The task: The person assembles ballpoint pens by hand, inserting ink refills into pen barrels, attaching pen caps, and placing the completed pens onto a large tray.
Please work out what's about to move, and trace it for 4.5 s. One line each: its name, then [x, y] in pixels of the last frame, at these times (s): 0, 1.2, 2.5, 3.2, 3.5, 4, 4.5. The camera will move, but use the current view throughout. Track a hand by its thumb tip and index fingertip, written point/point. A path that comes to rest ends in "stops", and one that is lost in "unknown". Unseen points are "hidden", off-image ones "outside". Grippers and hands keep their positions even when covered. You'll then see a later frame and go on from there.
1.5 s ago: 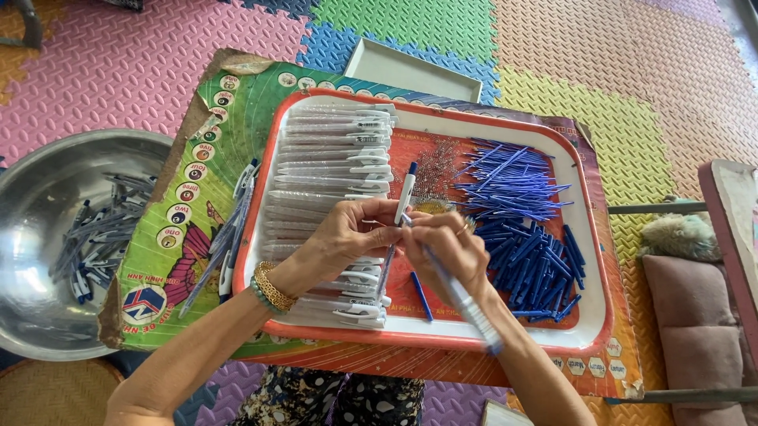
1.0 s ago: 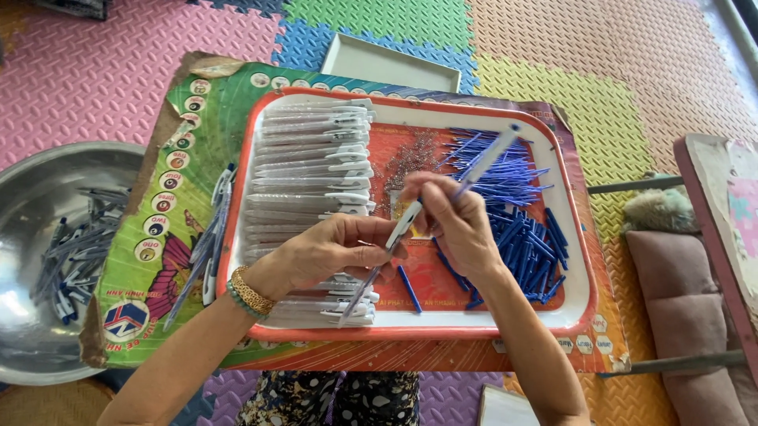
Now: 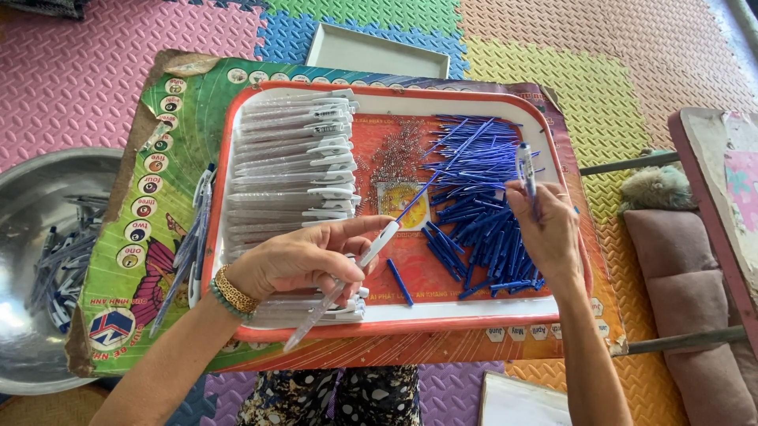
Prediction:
white and clear pen with blue button: [529, 183] [490, 147] [521, 118] [514, 122] [541, 149] [464, 200] [469, 202]
clear pen barrel with white clip: [343, 284] [351, 201] [285, 212] [275, 223] stops
clear pen barrel with white clip: [199, 219] hidden hidden [182, 219] [191, 192] [355, 207] [363, 214]
left hand: [357, 277]/[394, 223] [370, 198]/[394, 200] [251, 214]/[243, 188] [170, 231]/[181, 215] [211, 210]/[212, 199] [365, 211]/[368, 183] [383, 224]/[383, 186]
right hand: [516, 190]/[512, 187] [476, 138]/[470, 146] [512, 125]/[516, 137] [500, 125]/[492, 142] [514, 134]/[475, 158] [385, 201]/[397, 190] [390, 198]/[402, 192]

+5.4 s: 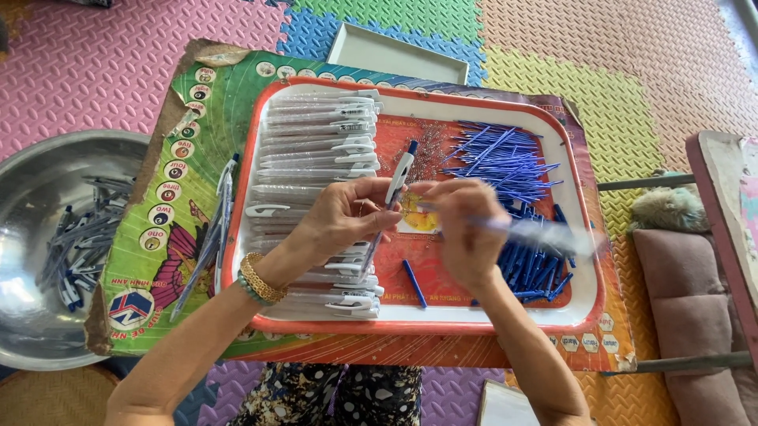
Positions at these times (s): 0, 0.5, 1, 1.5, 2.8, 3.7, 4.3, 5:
white and clear pen with blue button: [527, 233] [487, 133] [584, 134] [543, 154] [539, 139] [539, 135] [540, 141] [527, 152]
clear pen barrel with white clip: [387, 211] [392, 247] [379, 262] [371, 253] [349, 198] [296, 195] [310, 187] [310, 187]
thin blue ink refill: hidden hidden [472, 168] [449, 174] hidden hidden [471, 172] hidden
left hand: [401, 221]/[403, 194] [406, 257]/[424, 207] [396, 266]/[417, 211] [397, 256]/[416, 202] [350, 199]/[362, 190] [278, 170]/[257, 150] [432, 210]/[429, 193] [328, 162]/[331, 133]
right hand: [439, 196]/[434, 207] [452, 168]/[443, 177] [557, 143]/[548, 150] [513, 166]/[496, 168] [512, 144]/[495, 145] [507, 144]/[488, 150] [499, 153]/[480, 161] [526, 167]/[531, 174]

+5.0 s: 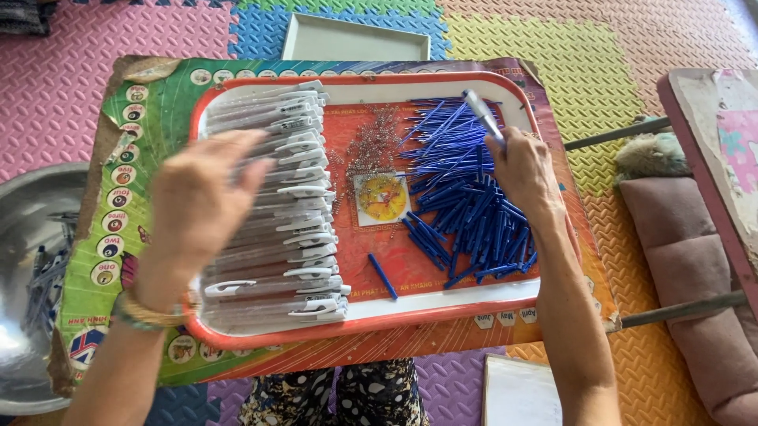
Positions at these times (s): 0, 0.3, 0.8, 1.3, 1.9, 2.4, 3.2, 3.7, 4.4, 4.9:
white and clear pen with blue button: [487, 122] [468, 140] [459, 162] [459, 163] [463, 162] [461, 161] [455, 156] [455, 156] [449, 160] [455, 157]
white and clear pen with blue button: [160, 293] [160, 293] [160, 293] [160, 293] [160, 293] hidden hidden hidden [157, 255] [154, 263]
left hand: [268, 169]/[265, 138] [172, 193]/[159, 169] [171, 201]/[169, 183] [179, 222]/[171, 198] [179, 309]/[174, 239] [194, 310]/[184, 233] [202, 309]/[176, 215] [187, 289]/[179, 202] [187, 231]/[180, 177] [188, 209]/[181, 165]
right hand: [487, 138]/[495, 145] [472, 153]/[480, 151] [461, 174]/[479, 186] [464, 178]/[468, 177] [470, 175]/[473, 175] [468, 173]/[474, 177] [464, 165]/[473, 172] [467, 166]/[468, 165] [465, 169]/[463, 161] [466, 168]/[468, 165]

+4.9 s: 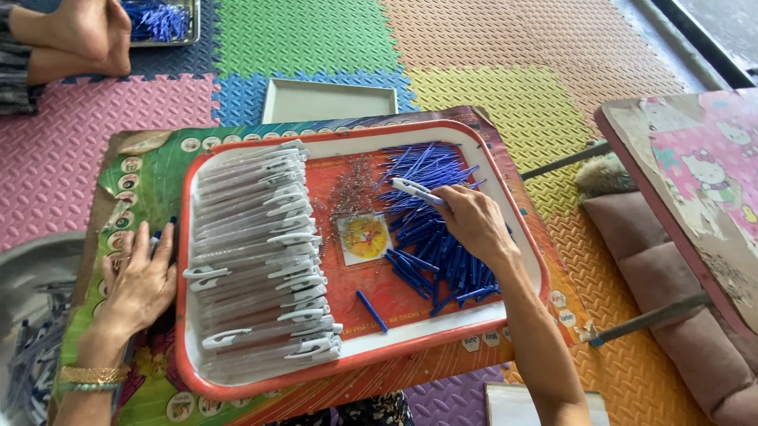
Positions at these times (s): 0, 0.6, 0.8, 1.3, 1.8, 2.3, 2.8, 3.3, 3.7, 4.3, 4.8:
white and clear pen with blue button: [422, 193] [427, 192] [428, 189] [381, 185] [365, 253] [374, 234] [359, 260] [390, 247] [402, 244] [406, 244] [395, 260]
white and clear pen with blue button: hidden [163, 269] [163, 269] [136, 244] [309, 298] [318, 305] [319, 303] [299, 305] [291, 294] [289, 286] [300, 290]
white and clear pen with blue button: [142, 322] [138, 333] [152, 330] [140, 346] stops
left hand: [176, 264]/[168, 224] [150, 270]/[139, 252] [152, 271]/[144, 259] [150, 236]/[152, 212] [308, 289]/[326, 271] [322, 305]/[342, 276] [313, 304]/[330, 276] [296, 290]/[316, 266] [286, 283]/[303, 254] [297, 277]/[302, 244] [314, 291]/[314, 252]
right hand: [432, 202]/[434, 199] [436, 203]/[434, 198] [439, 203]/[433, 200] [386, 207]/[383, 201] [339, 260]/[326, 251] [346, 249]/[339, 251] [339, 266]/[346, 273] [358, 259]/[341, 251] [363, 249]/[351, 258] [335, 252]/[344, 247] [321, 269]/[331, 261]

